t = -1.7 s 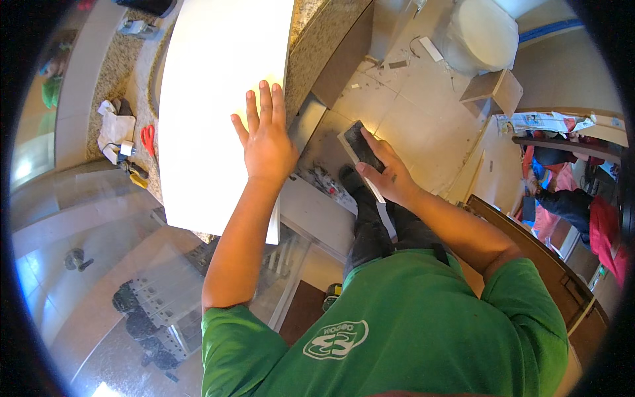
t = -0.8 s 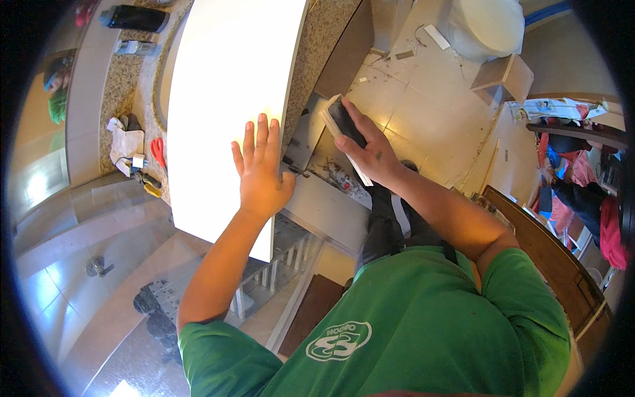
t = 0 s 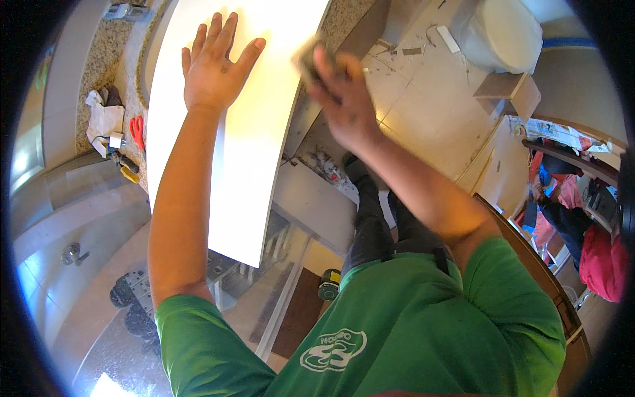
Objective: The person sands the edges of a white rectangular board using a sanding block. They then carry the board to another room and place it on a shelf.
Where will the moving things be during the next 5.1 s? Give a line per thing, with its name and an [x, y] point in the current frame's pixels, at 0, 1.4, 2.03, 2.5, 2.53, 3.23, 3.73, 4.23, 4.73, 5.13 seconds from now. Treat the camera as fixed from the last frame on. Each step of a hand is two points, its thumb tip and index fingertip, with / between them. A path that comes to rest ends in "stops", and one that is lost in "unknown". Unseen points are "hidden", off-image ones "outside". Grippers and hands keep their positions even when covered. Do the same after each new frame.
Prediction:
sanding block with dark sandpaper: [319, 71] [297, 148] [297, 69] [291, 96] [299, 71] [293, 72] [299, 55] [280, 221] [285, 196] [317, 56]
right hand: [309, 90]/[313, 54] [279, 170]/[277, 128] [283, 118]/[288, 77] [282, 129]/[284, 86] [285, 110]/[291, 67] [281, 114]/[281, 72] [294, 103]/[284, 64] [284, 240]/[261, 225] [279, 209]/[271, 180] [306, 69]/[309, 34]

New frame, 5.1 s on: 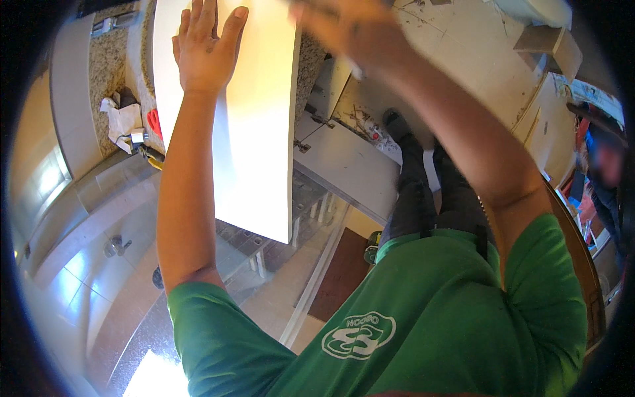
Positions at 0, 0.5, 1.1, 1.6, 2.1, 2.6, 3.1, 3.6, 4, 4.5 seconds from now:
sanding block with dark sandpaper: [316, 10] [324, 14] [308, 66] [298, 91] [292, 121] [298, 56] [312, 13] outside outside outside
right hand: [305, 27]/outside [314, 49]/[300, 5] [314, 103]/[295, 63] [298, 111]/[284, 74] [300, 136]/[270, 106] [302, 73]/[278, 36] [307, 28]/outside outside [312, 16]/outside [314, 15]/outside

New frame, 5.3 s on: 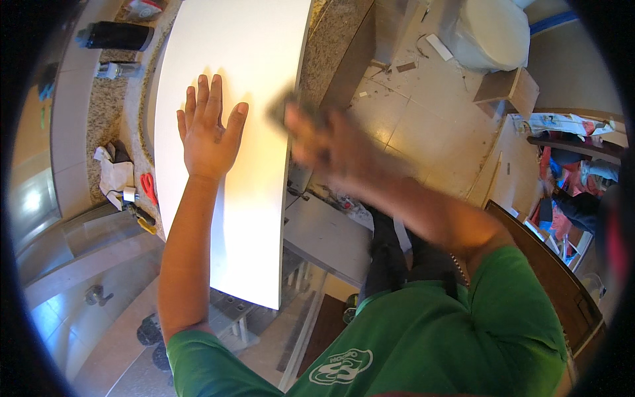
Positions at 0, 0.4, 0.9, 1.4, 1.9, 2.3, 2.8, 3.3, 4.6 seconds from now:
sanding block with dark sandpaper: [297, 117] [330, 33] [291, 90] [287, 69] [299, 305] [403, 208] [400, 213] [407, 205] [330, 57]
right hand: [297, 146]/[291, 102] [305, 43]/[306, 17] [292, 140]/[284, 101] [290, 130]/[283, 88] [321, 319]/[295, 312] [398, 221]/[391, 193] [398, 229]/[391, 199] [405, 220]/[402, 189] [315, 76]/[307, 42]

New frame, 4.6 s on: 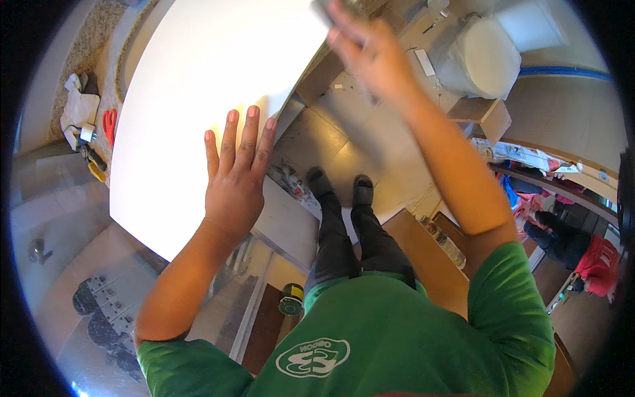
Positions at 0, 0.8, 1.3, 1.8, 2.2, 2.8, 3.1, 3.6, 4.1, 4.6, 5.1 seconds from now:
sanding block with dark sandpaper: [345, 30] [355, 29] [320, 63] [259, 161] [274, 131] [377, 31] [304, 95] [352, 10] [344, 27] [349, 35] [344, 42]
left hand: [238, 171]/[273, 120] [251, 166]/[273, 119] [254, 164]/[269, 115] [211, 82]/[189, 51] [211, 81]/[188, 51] [209, 78]/[193, 47] [295, 4]/outside [307, 4]/outside stops
right hand: [326, 42]/[328, 11] [329, 32]/[330, 10] [311, 74]/[310, 41] [273, 174]/[249, 145] [274, 164]/[267, 119] [379, 15]/outside [293, 121]/[304, 76] [343, 15]/outside [339, 24]/[351, 0] [342, 35]/[353, 10] [334, 43]/[345, 13]

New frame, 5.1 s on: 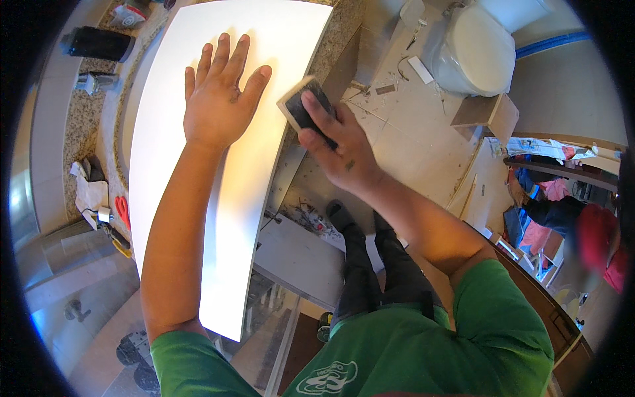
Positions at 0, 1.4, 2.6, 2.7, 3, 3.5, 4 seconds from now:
sanding block with dark sandpaper: [310, 113] [283, 221] [303, 61] [305, 39] [297, 130] [275, 175] [321, 5]
left hand: [267, 72]/[242, 38] [249, 62]/[239, 39] [257, 27]/outside [257, 28]/outside [258, 25]/outside [259, 24]/outside [258, 23]/outside
right hand: [300, 118]/[303, 77] [286, 234]/[268, 198] [297, 106]/[310, 55] [296, 82]/[308, 37] [297, 170]/[300, 121] [286, 211]/[265, 170] [313, 35]/outside

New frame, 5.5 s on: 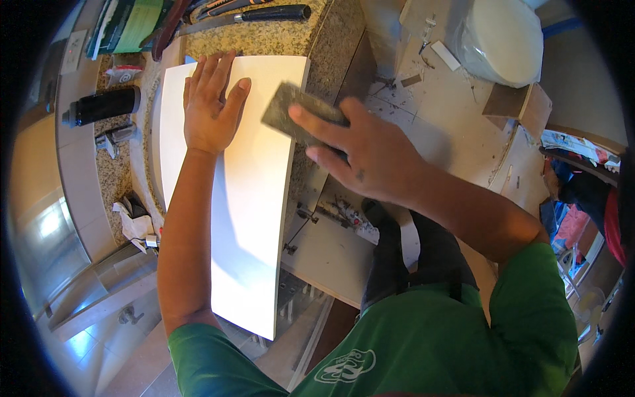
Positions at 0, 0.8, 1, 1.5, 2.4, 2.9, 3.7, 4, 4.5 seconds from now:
sanding block with dark sandpaper: [303, 117] [302, 89] [304, 118] [292, 58] [318, 249] [380, 188] [357, 98] [420, 162] [456, 174]
left hand: [247, 81]/[231, 52] [245, 80]/[230, 52] [244, 80]/[229, 52] [244, 81]/[229, 52] [246, 78]/[228, 48] [322, 64]/[315, 22] [273, 268]/[273, 239] [283, 239]/[285, 201] [315, 124]/[310, 77]
right hand: [303, 134]/[289, 88] [300, 137]/[301, 91] [296, 151]/[298, 101] [298, 100]/[299, 53] [334, 271]/[319, 249] [379, 210]/[381, 176] [361, 80]/[361, 55] [417, 153]/[418, 134] [449, 176]/[452, 149]

